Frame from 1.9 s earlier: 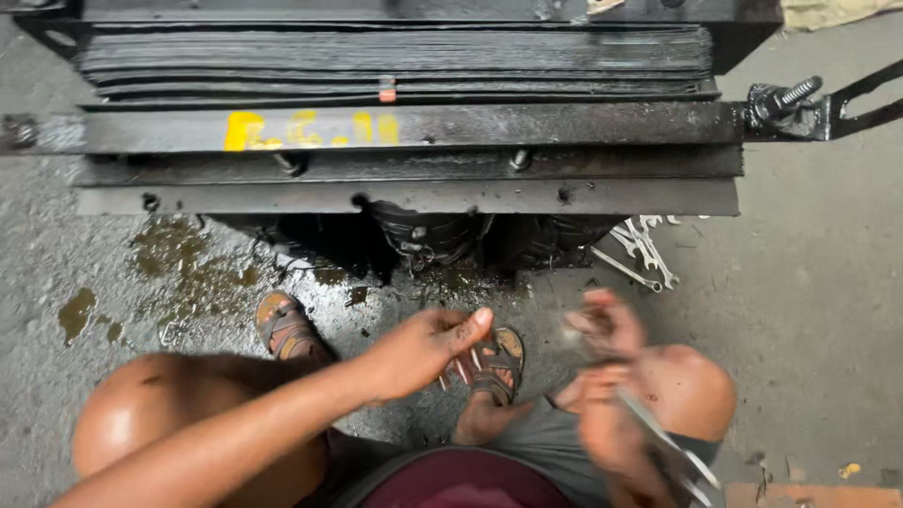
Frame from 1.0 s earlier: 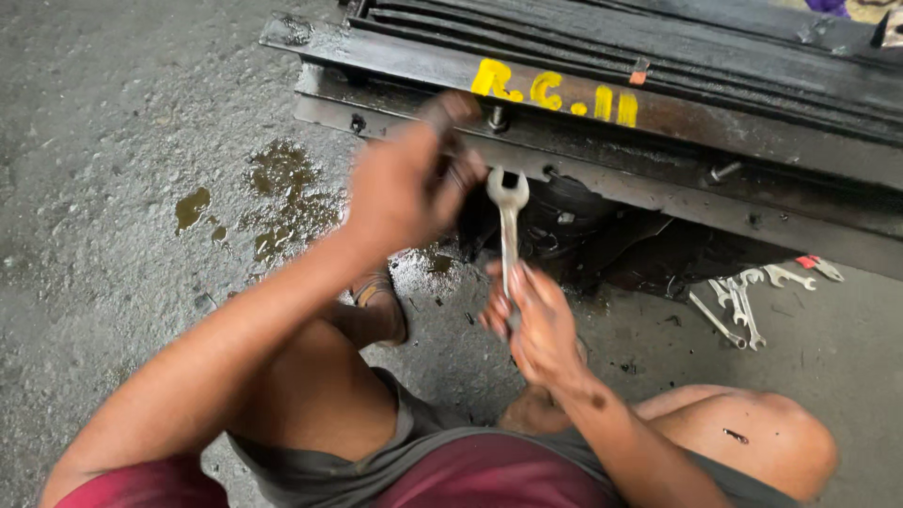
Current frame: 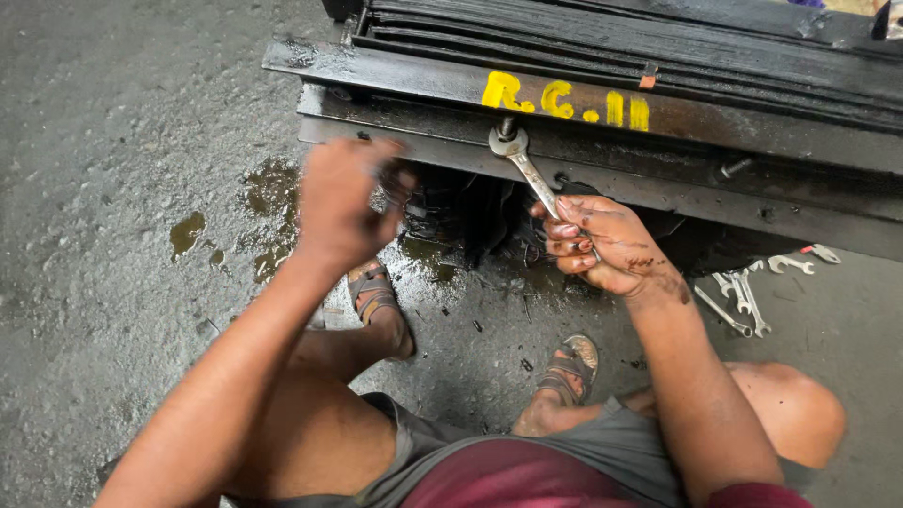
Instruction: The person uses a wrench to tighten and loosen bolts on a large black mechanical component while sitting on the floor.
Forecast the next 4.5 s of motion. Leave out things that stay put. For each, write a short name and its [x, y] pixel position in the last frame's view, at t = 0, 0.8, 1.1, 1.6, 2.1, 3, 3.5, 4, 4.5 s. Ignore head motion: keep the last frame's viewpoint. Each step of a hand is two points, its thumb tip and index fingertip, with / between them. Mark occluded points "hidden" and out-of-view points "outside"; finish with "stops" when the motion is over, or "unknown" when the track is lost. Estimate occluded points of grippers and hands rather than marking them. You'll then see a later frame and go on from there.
silver open-end wrench: [545, 195] [476, 195] [554, 210] [453, 180] [633, 284] [571, 318] [566, 316] [482, 293] hidden
left hand: [402, 173]/[395, 143] [418, 171]/[431, 119] [432, 175]/[432, 120] [420, 181]/[426, 118] [488, 152]/[466, 126] [525, 131]/[477, 122] [526, 129]/[490, 128] [522, 132]/[495, 136] [506, 134]/[483, 134]
right hand: [567, 205]/[544, 216] [467, 198]/[455, 206] [572, 217]/[553, 238] [442, 183]/[433, 190] [644, 303]/[618, 307] [569, 331]/[558, 335] [563, 325]/[554, 330] [487, 297]/[488, 282] [464, 227]/[463, 236]

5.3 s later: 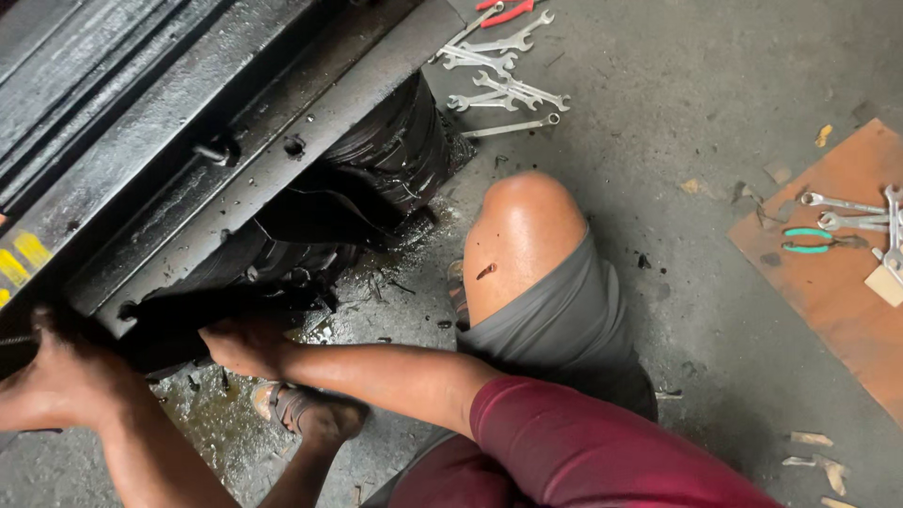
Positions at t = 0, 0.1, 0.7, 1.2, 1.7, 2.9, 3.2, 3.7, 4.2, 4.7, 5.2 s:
left hand: [42, 316]/[27, 329] [45, 325]/[32, 336] [17, 342]/outside [38, 334]/outside [36, 319]/[1, 351] [56, 317]/[35, 343] [56, 314]/[33, 340] [52, 314]/[31, 344] [55, 329]/[36, 338] [58, 325]/[37, 343] [56, 326]/[29, 353]
right hand: [218, 339]/[194, 318] [217, 340]/[192, 318] [226, 337]/[232, 340] [201, 325]/[210, 323] [203, 333]/[209, 324] [217, 314]/[224, 314] [222, 312]/[234, 312] [217, 313]/[220, 303] [193, 328]/[193, 314] [212, 326]/[220, 320] [213, 318]/[230, 320]

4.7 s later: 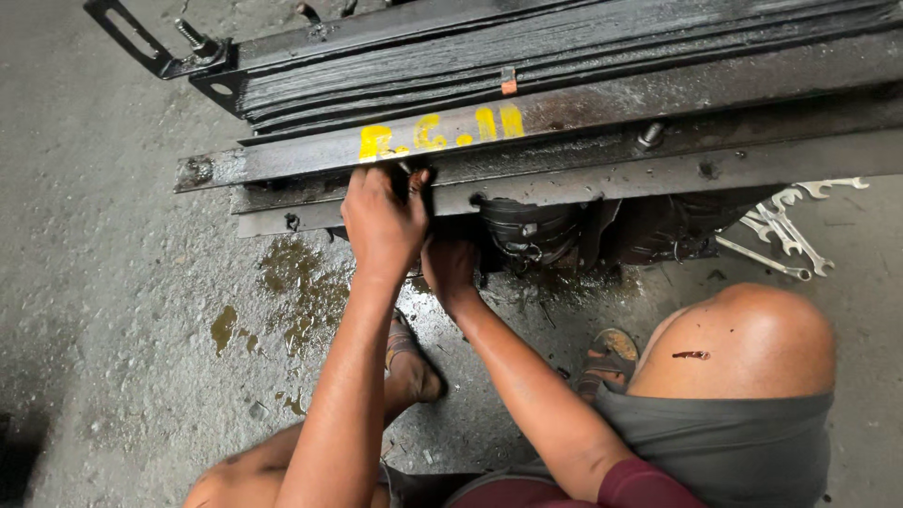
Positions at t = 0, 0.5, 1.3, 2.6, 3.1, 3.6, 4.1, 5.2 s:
silver open-end wrench: hidden hidden hidden [399, 255] [369, 225] [504, 235] [396, 245] [408, 236]
small dark metal nut: hidden hidden [417, 168] [429, 172] [436, 159] [443, 162] [429, 161] [366, 206]
left hand: [419, 179]/[398, 181] [415, 178]/[393, 185] [421, 252]/[423, 243] [453, 230]/[453, 241] [442, 233]/[446, 244] [449, 206]/[455, 220] [424, 234]/[408, 234] [454, 212]/[456, 216]
right hand: [430, 243]/[435, 242] [430, 237]/[436, 247] [446, 267]/[449, 245] [402, 233]/[382, 245] [376, 200]/[363, 209] [494, 227]/[475, 236] [389, 235]/[381, 246] [448, 266]/[397, 241]

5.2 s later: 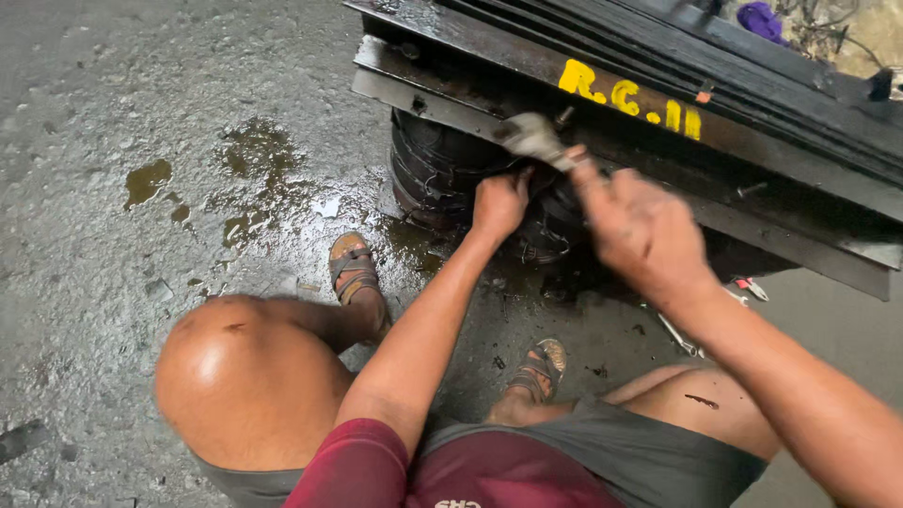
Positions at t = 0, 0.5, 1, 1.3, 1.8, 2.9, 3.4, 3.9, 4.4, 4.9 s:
silver open-end wrench: [581, 169] [574, 143] [552, 130] [551, 143] [553, 140] [565, 141] [570, 143] [569, 141] [565, 138] [559, 142]
right hand: [599, 212]/[572, 169] [577, 159]/[596, 130] [549, 144]/[572, 131] [554, 153]/[574, 134] [553, 148]/[574, 130] [556, 137]/[581, 134] [559, 142]/[579, 130] [563, 139]/[582, 129] [556, 132]/[580, 130] [562, 147]/[575, 131]

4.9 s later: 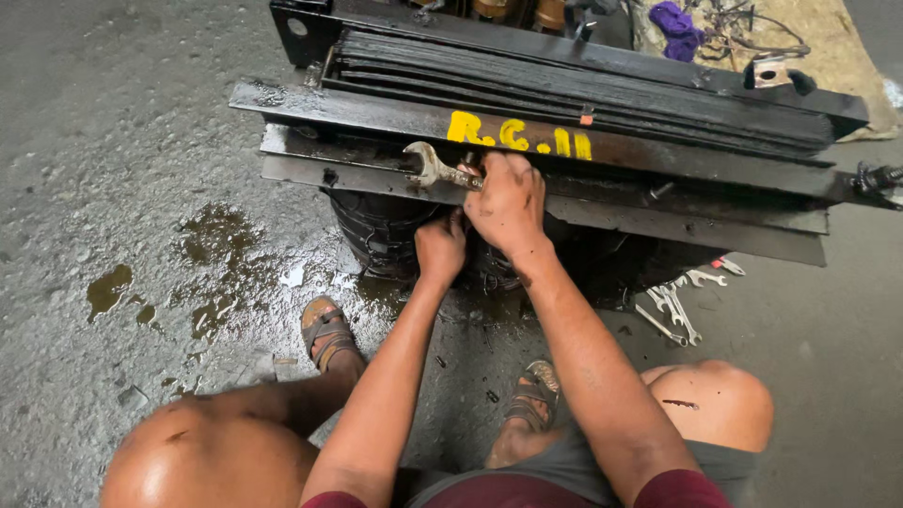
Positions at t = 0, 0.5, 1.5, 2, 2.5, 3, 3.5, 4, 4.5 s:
silver open-end wrench: [474, 182] [472, 191] [486, 188] [486, 197] [484, 200] [475, 190] [475, 189] [485, 192] [491, 193]
right hand: [478, 186]/[486, 169] [475, 183]/[487, 173] [483, 172]/[491, 167] [483, 176]/[497, 177] [477, 172]/[495, 184] [464, 166]/[484, 159] [464, 163]/[481, 167] [490, 165]/[499, 183] [479, 163]/[501, 187]

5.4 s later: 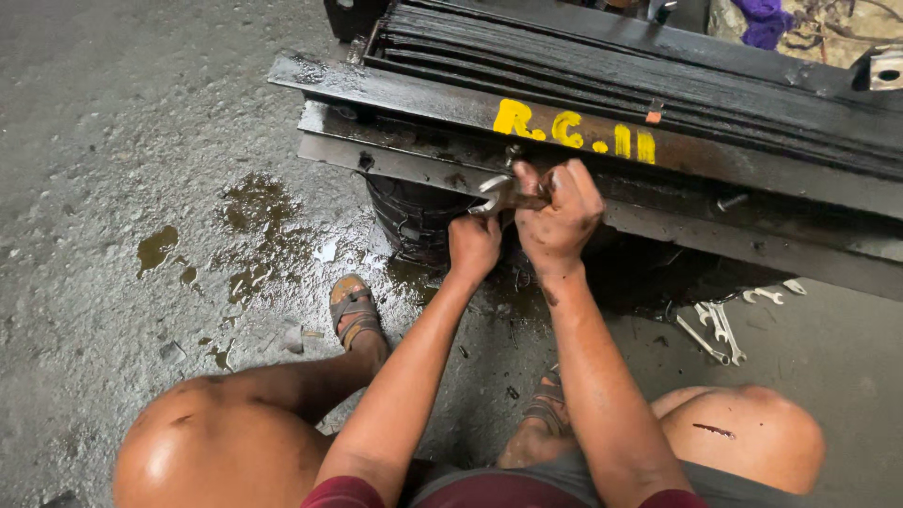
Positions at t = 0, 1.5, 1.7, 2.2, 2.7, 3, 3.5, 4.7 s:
silver open-end wrench: [531, 200] [537, 195] [529, 177] [526, 184] [520, 181] [518, 179] [523, 173] [516, 186]
right hand: [524, 160]/[547, 189] [531, 152]/[547, 184] [520, 156]/[545, 188] [515, 153]/[543, 157] [515, 163]/[536, 152] [514, 155]/[533, 160] [519, 161]/[541, 153] [518, 164]/[530, 144]

